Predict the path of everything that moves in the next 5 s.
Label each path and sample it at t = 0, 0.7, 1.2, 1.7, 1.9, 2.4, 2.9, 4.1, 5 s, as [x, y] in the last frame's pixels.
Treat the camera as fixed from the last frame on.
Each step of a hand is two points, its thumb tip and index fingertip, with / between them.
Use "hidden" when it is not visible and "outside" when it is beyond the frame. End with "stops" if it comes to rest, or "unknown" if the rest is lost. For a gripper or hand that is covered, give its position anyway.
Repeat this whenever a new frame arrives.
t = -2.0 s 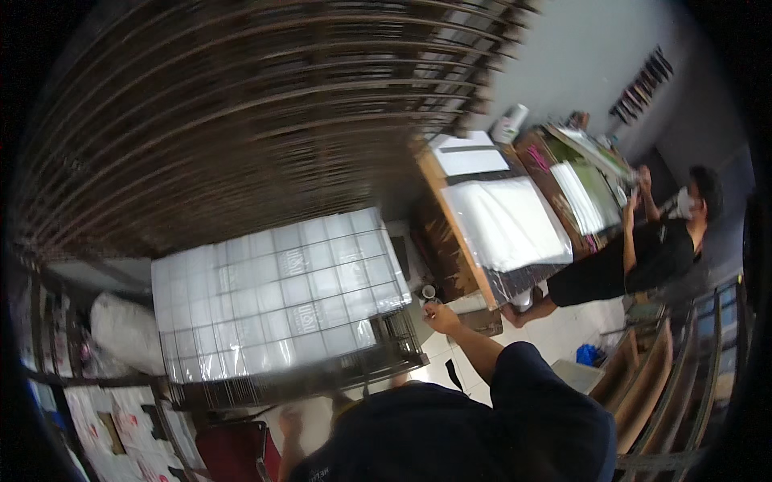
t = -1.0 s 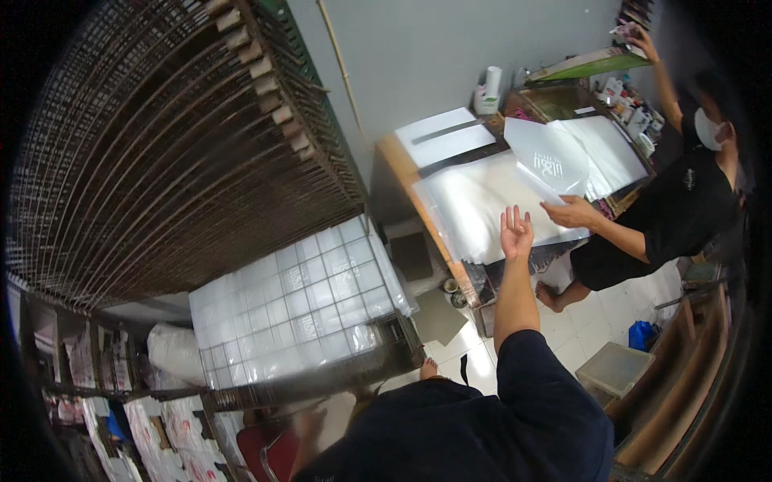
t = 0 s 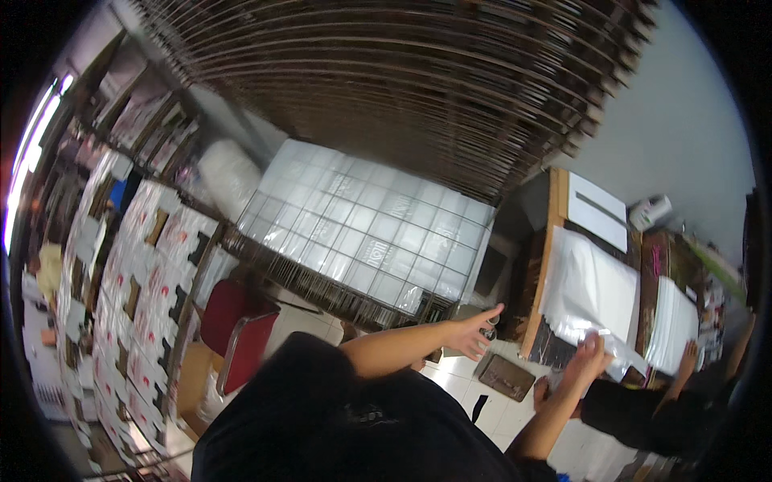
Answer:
translucent plastic bag with white logo: [597, 328] [462, 300] [259, 206] [280, 220] stops
left hand: [496, 309]/[487, 328] [412, 292]/[411, 280] [226, 204]/[221, 195] [247, 238]/[243, 234] [246, 238]/[244, 234] [243, 238]/[240, 235] [251, 249]/[246, 247] [377, 328]/[377, 328] [340, 377]/[352, 369]
right hand: [598, 336]/[606, 338] [448, 280]/[476, 253] [302, 217]/[305, 212] [315, 239]/[320, 235] [314, 239]/[320, 236] [313, 241]/[319, 237] [316, 249]/[323, 245] [484, 354]/[489, 351] [584, 364]/[585, 336]

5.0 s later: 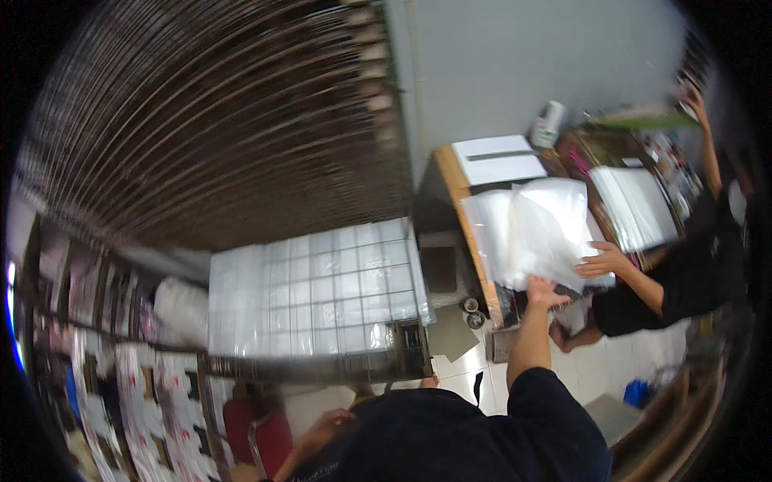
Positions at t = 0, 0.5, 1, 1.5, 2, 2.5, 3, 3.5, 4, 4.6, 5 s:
translucent plastic bag with white logo: [549, 231] [540, 250] [408, 313] [310, 310] [279, 276] [285, 271] [287, 270] [285, 262] stops
left hand: [347, 429]/[353, 418] [374, 370]/[377, 364] [333, 314]/[373, 325] [265, 316]/[268, 314] [238, 303]/[238, 302] [247, 301]/[246, 300] [249, 304]/[249, 302] [246, 305]/[240, 303] [289, 365]/[286, 365] [318, 406]/[316, 398] [329, 390]/[324, 384]
right hand: [570, 293]/[556, 270] [557, 244]/[576, 238] [360, 308]/[404, 268] [296, 276]/[296, 264] [324, 269]/[331, 259] [334, 264]/[333, 258] [336, 263]/[335, 260] [338, 276]/[340, 272] [402, 340]/[403, 330] [506, 294]/[506, 292] [516, 306]/[517, 307]

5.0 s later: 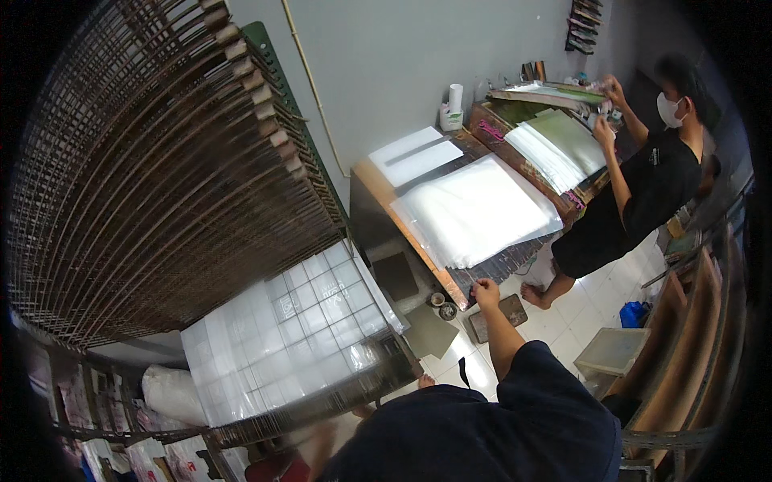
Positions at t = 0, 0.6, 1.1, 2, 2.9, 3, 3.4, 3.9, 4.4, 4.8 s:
translucent plastic bag with white logo: hidden hidden hidden [504, 171] [509, 285] [513, 285] [366, 329] [259, 376] [278, 373] [272, 372]
left hand: [335, 425]/[329, 422] [343, 424]/[338, 421] [371, 383]/[362, 379] [359, 412]/[352, 410] [410, 283]/[448, 287] [423, 284]/[451, 290] [287, 359]/[288, 357] [249, 416]/[244, 413] [270, 411]/[267, 413] [267, 413]/[265, 415]
right hand: [476, 283]/[477, 283] [502, 246]/[500, 244] [523, 240]/[518, 238] [552, 245]/[522, 232] [534, 282]/[527, 277] [533, 285]/[525, 281] [340, 316]/[334, 304] [285, 342]/[283, 336] [307, 341]/[308, 332] [307, 339]/[308, 331]

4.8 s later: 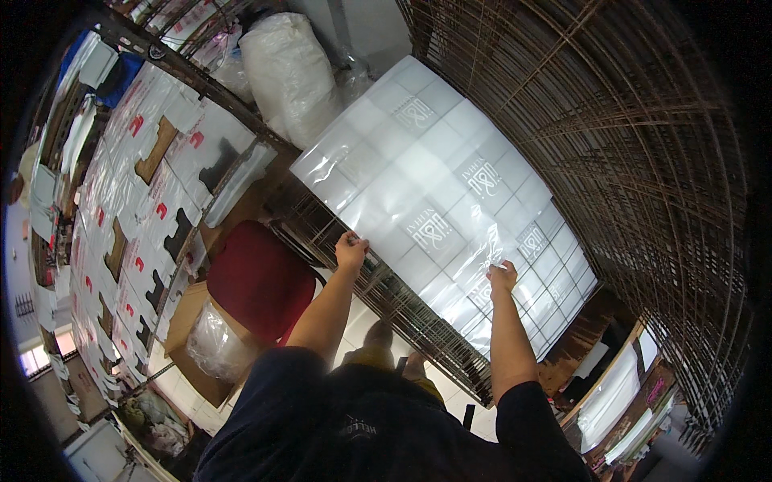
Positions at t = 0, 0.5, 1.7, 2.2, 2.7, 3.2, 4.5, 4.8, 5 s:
translucent plastic bag with white logo: hidden hidden hidden hidden [630, 424] [611, 412] [589, 426] [577, 443] [590, 469]
left hand: [365, 241]/[357, 234] [363, 241]/[353, 235] [364, 284]/[363, 272] [432, 297]/[433, 279] [395, 312]/[397, 296] [402, 342]/[399, 325] [418, 378]/[411, 357] [439, 374]/[437, 356] [544, 417]/[528, 402]
right hand: [491, 266]/[498, 261] [488, 267]/[498, 261] [523, 377]/[531, 378] [546, 418]/[545, 417] [573, 441]/[576, 422] [587, 410]/[581, 400] [563, 427]/[554, 433] [565, 446]/[567, 444] [589, 475]/[593, 474]

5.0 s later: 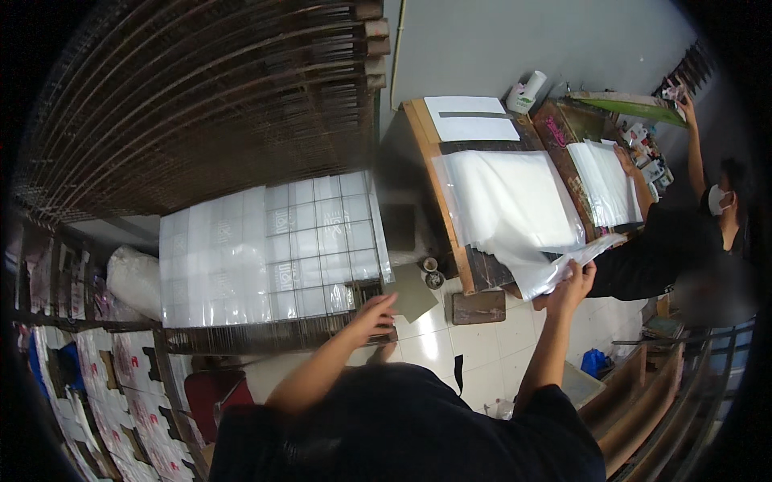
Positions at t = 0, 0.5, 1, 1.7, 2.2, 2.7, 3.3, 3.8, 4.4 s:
translucent plastic bag with white logo: [549, 263] [532, 296] [306, 253] [288, 224] [287, 221] stops
translucent plastic bag with white logo: hidden hidden hidden hidden hidden hidden hidden [562, 145] [534, 207]
left hand: [393, 297]/[390, 301] [453, 296]/[459, 297] [249, 267]/[249, 265] [252, 265]/[249, 260] [250, 266]/[247, 261] [250, 266]/[247, 263] [249, 268]/[237, 266] [282, 350]/[277, 350] [266, 352]/[260, 351]
right hand: [573, 264]/[580, 256] [575, 286]/[578, 253] [393, 226]/[385, 213] [359, 219]/[359, 212] [357, 216]/[356, 211] [351, 216]/[353, 213] [351, 228]/[355, 221] [431, 244]/[431, 237] [520, 245]/[513, 239]

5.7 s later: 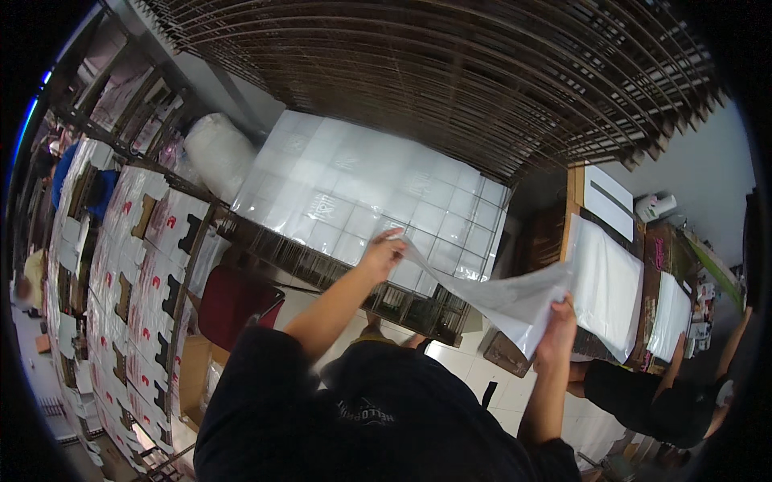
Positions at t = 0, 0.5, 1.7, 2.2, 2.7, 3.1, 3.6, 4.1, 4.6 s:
translucent plastic bag with white logo: [501, 299] [398, 228] [395, 233] stops
left hand: [402, 246]/[401, 230] [335, 254]/[334, 245] [332, 254]/[332, 250] [329, 254]/[329, 251] [330, 254]/[329, 251] [323, 259]/[320, 254] [312, 278]/[306, 276] [348, 304]/[339, 299] [359, 330]/[349, 321]
right hand: [555, 306]/[558, 285] [472, 270]/[474, 269] [457, 277]/[461, 275] [452, 274]/[457, 274] [450, 273]/[455, 275] [453, 274]/[464, 277] [497, 319]/[505, 315] [538, 340]/[548, 335] [533, 341]/[552, 327]

